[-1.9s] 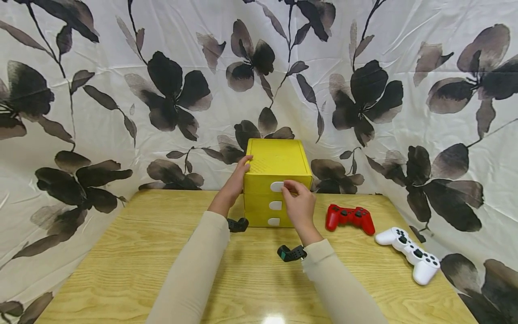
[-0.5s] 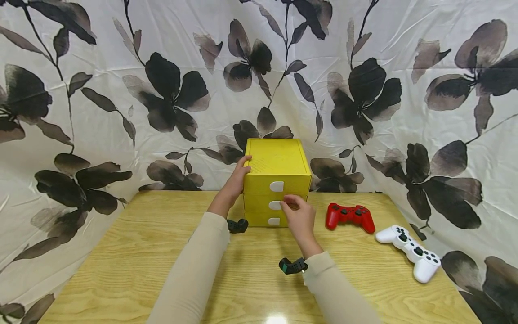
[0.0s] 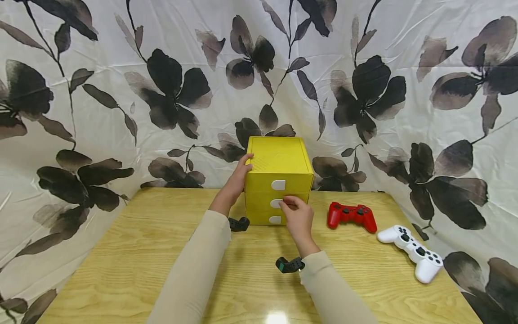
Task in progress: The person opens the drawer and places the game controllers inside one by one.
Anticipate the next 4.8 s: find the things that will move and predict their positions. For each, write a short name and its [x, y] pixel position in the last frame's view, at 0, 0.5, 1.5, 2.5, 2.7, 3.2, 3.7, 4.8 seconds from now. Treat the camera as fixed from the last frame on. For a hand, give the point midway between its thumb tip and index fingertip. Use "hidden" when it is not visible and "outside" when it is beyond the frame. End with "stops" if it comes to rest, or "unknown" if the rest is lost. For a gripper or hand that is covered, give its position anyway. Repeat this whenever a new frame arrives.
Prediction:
yellow drawer with white tab: [275, 202] [276, 202] [276, 207] [276, 214] [277, 216] stops
right hand: [273, 199] [273, 200] [273, 204] [274, 216] [274, 219] [275, 222] [276, 225] [289, 230]

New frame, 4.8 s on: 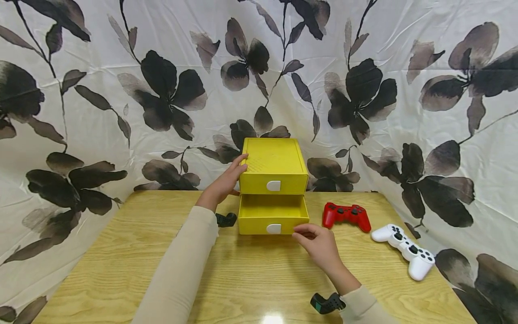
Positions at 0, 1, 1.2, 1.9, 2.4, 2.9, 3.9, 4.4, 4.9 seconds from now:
right hand: [285, 231] [321, 227] [327, 227] [346, 225] [361, 228] [373, 228] [385, 236] [389, 238] [389, 238]

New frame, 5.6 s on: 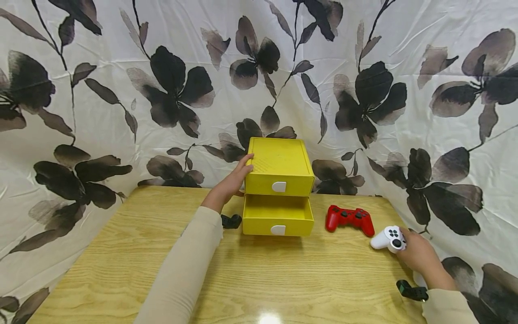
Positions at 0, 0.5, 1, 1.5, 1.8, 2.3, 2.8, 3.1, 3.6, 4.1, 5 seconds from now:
white game controller: [402, 246] [395, 235] [383, 225] [371, 217] [364, 213] [355, 206] [344, 199] [337, 196] [324, 191] [309, 190] [291, 193]
right hand: [389, 239] [383, 229] [372, 220] [361, 212] [355, 207] [346, 200] [335, 193] [328, 191] [313, 186] [299, 186] [279, 188]

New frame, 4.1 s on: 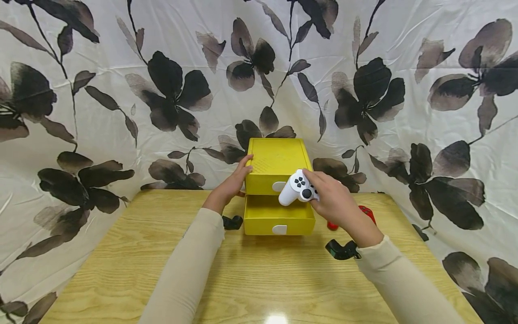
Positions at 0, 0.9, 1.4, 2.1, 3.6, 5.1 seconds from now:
white game controller: [307, 189] [290, 192] [283, 196] [279, 202] [280, 212] [279, 215]
right hand: [298, 185] [278, 188] [271, 191] [266, 199] [266, 210] [263, 210]

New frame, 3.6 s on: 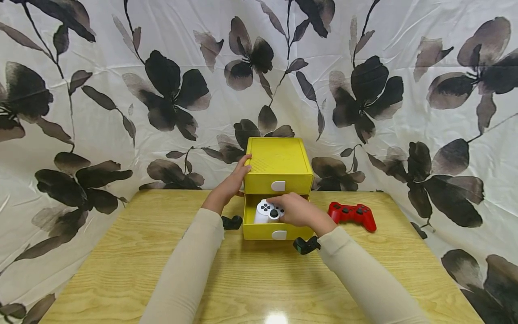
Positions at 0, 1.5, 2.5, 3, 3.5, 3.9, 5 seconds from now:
right hand: [264, 209] [262, 210] [274, 214] [279, 219] [281, 224] [280, 230] [275, 232]

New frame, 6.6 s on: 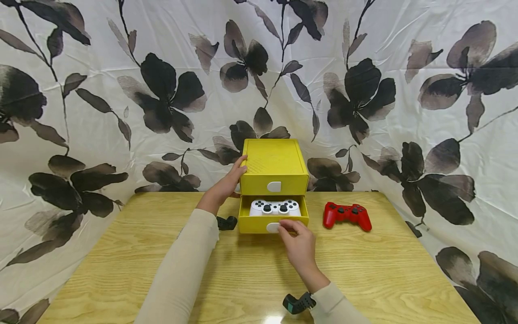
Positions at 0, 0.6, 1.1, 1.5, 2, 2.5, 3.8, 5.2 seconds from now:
yellow drawer with white tab: [273, 221] [273, 214] [273, 211] [273, 207] stops
right hand: [270, 223] [270, 214] [270, 209] [269, 205] [269, 202] [269, 201] [273, 210] [268, 217]

